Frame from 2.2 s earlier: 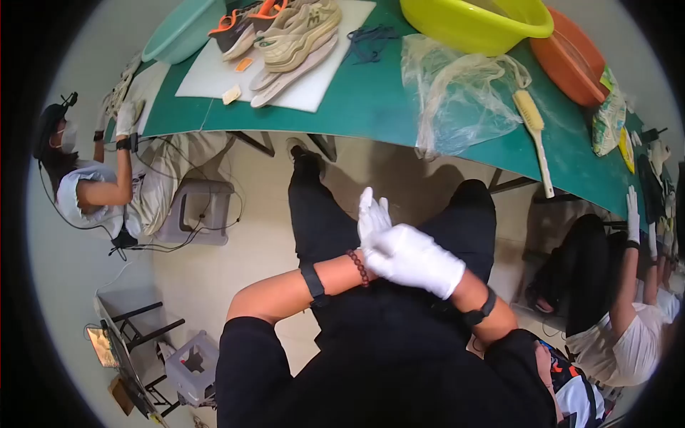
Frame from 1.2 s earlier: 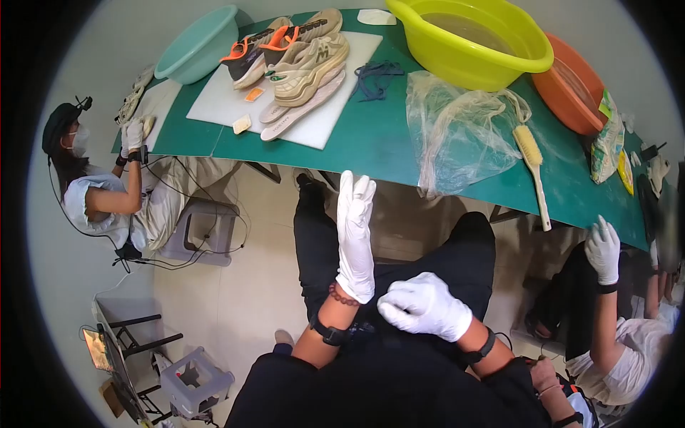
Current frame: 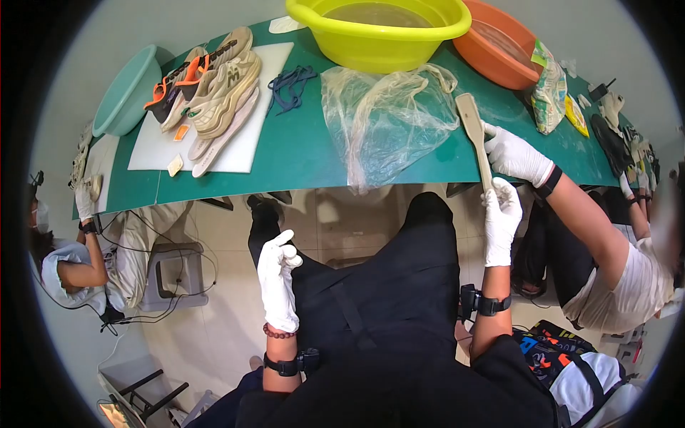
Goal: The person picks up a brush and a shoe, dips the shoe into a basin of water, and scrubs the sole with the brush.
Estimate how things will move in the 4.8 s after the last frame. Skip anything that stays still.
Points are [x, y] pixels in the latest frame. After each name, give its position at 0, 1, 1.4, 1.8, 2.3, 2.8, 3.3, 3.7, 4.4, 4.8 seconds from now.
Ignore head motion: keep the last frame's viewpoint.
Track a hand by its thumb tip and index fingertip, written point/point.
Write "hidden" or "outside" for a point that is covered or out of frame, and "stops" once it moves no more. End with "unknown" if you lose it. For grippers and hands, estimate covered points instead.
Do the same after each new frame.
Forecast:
cream long-handled brush: [476, 139] [618, 282] [653, 315] hidden hidden hidden hidden hidden hidden hidden
gray scrub brush: hidden hidden hidden [528, 101] [513, 109] [494, 120] [468, 126] stops
left hand: [276, 248]/[287, 234] [290, 244]/[300, 230] [295, 244]/[307, 233] [270, 253]/[279, 243] [284, 242]/[293, 233] [286, 252]/[297, 242] [236, 249]/[241, 233] [217, 242]/[218, 226] [265, 268]/[260, 276] [256, 281]/[254, 287]
right hand: [490, 190]/[495, 181] [592, 260]/[599, 259] [558, 177]/[568, 161] [525, 111]/[531, 100] [516, 91]/[522, 94] [498, 135]/[502, 133] [454, 192]/[449, 184] [468, 216]/[464, 208] [457, 181]/[463, 155] [458, 212]/[450, 204]

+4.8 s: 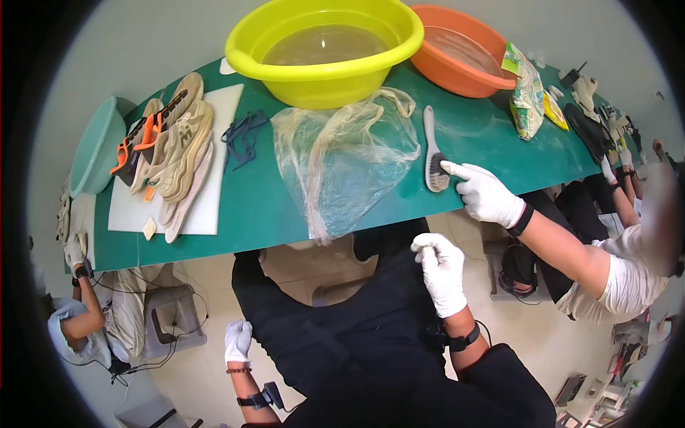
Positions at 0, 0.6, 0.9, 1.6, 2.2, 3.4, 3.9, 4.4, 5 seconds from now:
left hand: [246, 325]/[245, 330] [257, 343]/[258, 345] [245, 303]/[240, 311] [236, 322]/[242, 329] [193, 328]/[181, 309] [326, 320]/[288, 245] [291, 318]/[227, 226] [321, 310]/[248, 227] [179, 275]/[206, 216]
right hand: [426, 249]/[416, 243] [427, 243]/[425, 239] [421, 250]/[419, 244] [422, 260]/[417, 256] [453, 231]/[445, 222] [303, 240]/[299, 235] [278, 308]/[278, 308] [291, 312]/[291, 313] [272, 353]/[277, 327]

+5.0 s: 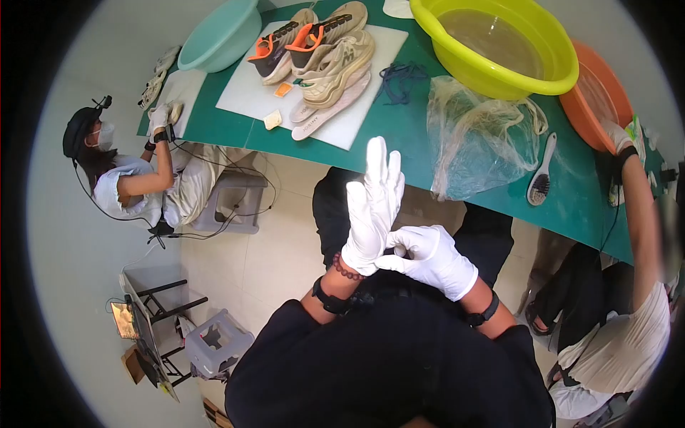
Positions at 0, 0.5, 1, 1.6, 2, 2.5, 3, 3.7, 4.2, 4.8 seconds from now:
gray scrub brush: [544, 170] [544, 170] [544, 170] [544, 170] [544, 170] [544, 170] [544, 170] [547, 159] [555, 180] [531, 166]
left hand: [344, 180]/[377, 140] [330, 166]/[363, 126] [352, 146]/[411, 117] [346, 138]/[413, 109] [351, 135]/[413, 107] [359, 153]/[415, 106] [380, 153]/[374, 122] [405, 146]/[407, 128] [411, 151]/[411, 128] [308, 167]/[328, 149]
right hand: [379, 268]/[389, 249] [366, 289]/[373, 285] [389, 232]/[374, 215] [371, 235]/[361, 205] [415, 215]/[414, 215] [417, 207]/[409, 206] [545, 177]/[569, 155] [538, 179]/[562, 160] [551, 179]/[552, 179] [529, 163]/[527, 154]

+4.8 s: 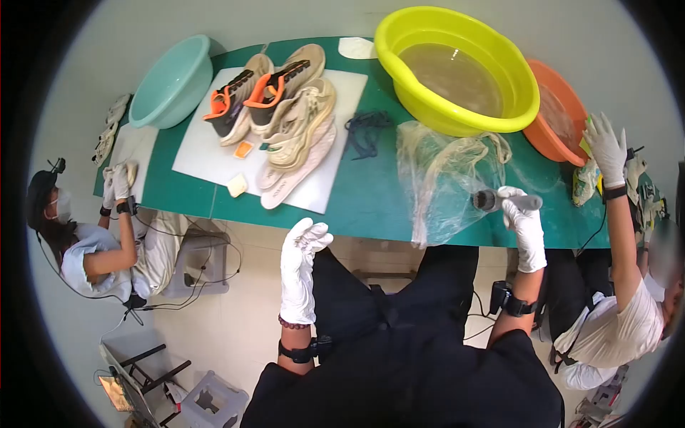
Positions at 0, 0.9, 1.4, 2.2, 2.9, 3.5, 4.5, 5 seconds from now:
gray scrub brush: [505, 201] [527, 217] [530, 220] [530, 228] [502, 166] [504, 190] [510, 166] [524, 190]
clear plastic bag: [445, 179] [445, 179] [452, 185] [449, 184] [439, 180] [456, 189] [441, 189] [456, 202]
left hand: [296, 248]/[309, 221] [392, 217]/[385, 205] [403, 204]/[396, 203] [378, 231]/[374, 238] [412, 224]/[398, 202] [407, 199]/[401, 200] [399, 141]/[389, 148] [426, 174]/[409, 141]
right hand: [504, 200]/[500, 191] [519, 236]/[522, 226] [522, 235]/[521, 232] [522, 245]/[521, 239] [498, 185]/[502, 183] [503, 217]/[504, 211] [499, 186]/[507, 185] [504, 209]/[510, 206]

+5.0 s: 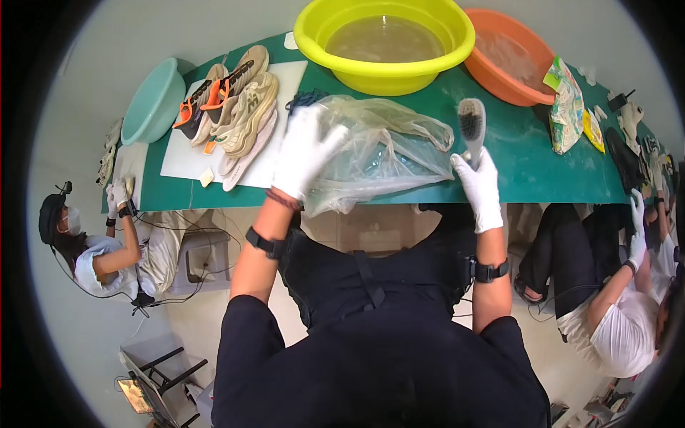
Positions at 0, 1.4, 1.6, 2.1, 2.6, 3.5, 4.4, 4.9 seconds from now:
gray scrub brush: [473, 135] [490, 168] [433, 184] [415, 183] [413, 170] [430, 167] [455, 141] [456, 139]
left hand: [342, 132]/[322, 106] [382, 236]/[366, 185] [343, 220]/[312, 191] [320, 226]/[325, 215] [325, 192]/[337, 159] [350, 223]/[334, 167] [251, 128]/[237, 124] [246, 128]/[242, 125]
right hand: [451, 159]/[462, 156] [460, 189]/[470, 177] [402, 222]/[423, 182] [421, 206]/[429, 187] [425, 202]/[436, 178] [446, 182]/[446, 168] [463, 170]/[466, 154] [463, 169]/[465, 153]

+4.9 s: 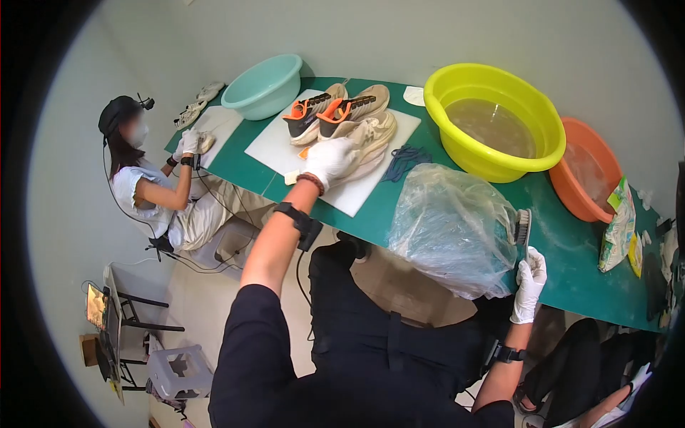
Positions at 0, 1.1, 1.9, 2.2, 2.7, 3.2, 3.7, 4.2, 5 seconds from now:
gray scrub brush: [524, 235] [527, 235] [527, 234] [527, 233] [526, 232] [494, 240] [443, 238] [493, 229] [502, 229]
beige sneaker: [362, 143] [400, 174] [421, 213] [422, 221] [438, 234] [438, 234] [436, 231] [434, 236] [434, 243]
left hand: [355, 153]/[351, 148] [358, 170]/[384, 160] [393, 216]/[418, 206] [391, 213]/[423, 210] [412, 227]/[427, 225] [414, 230]/[427, 226] [410, 230]/[422, 228] [411, 229]/[424, 227] [396, 244]/[418, 233]
right hand: [521, 263]/[528, 249] [522, 262]/[530, 249] [523, 262]/[529, 249] [524, 261]/[531, 248] [523, 262]/[531, 249] [499, 274]/[502, 251] [464, 268]/[450, 248] [504, 255]/[503, 237] [507, 256]/[507, 240]

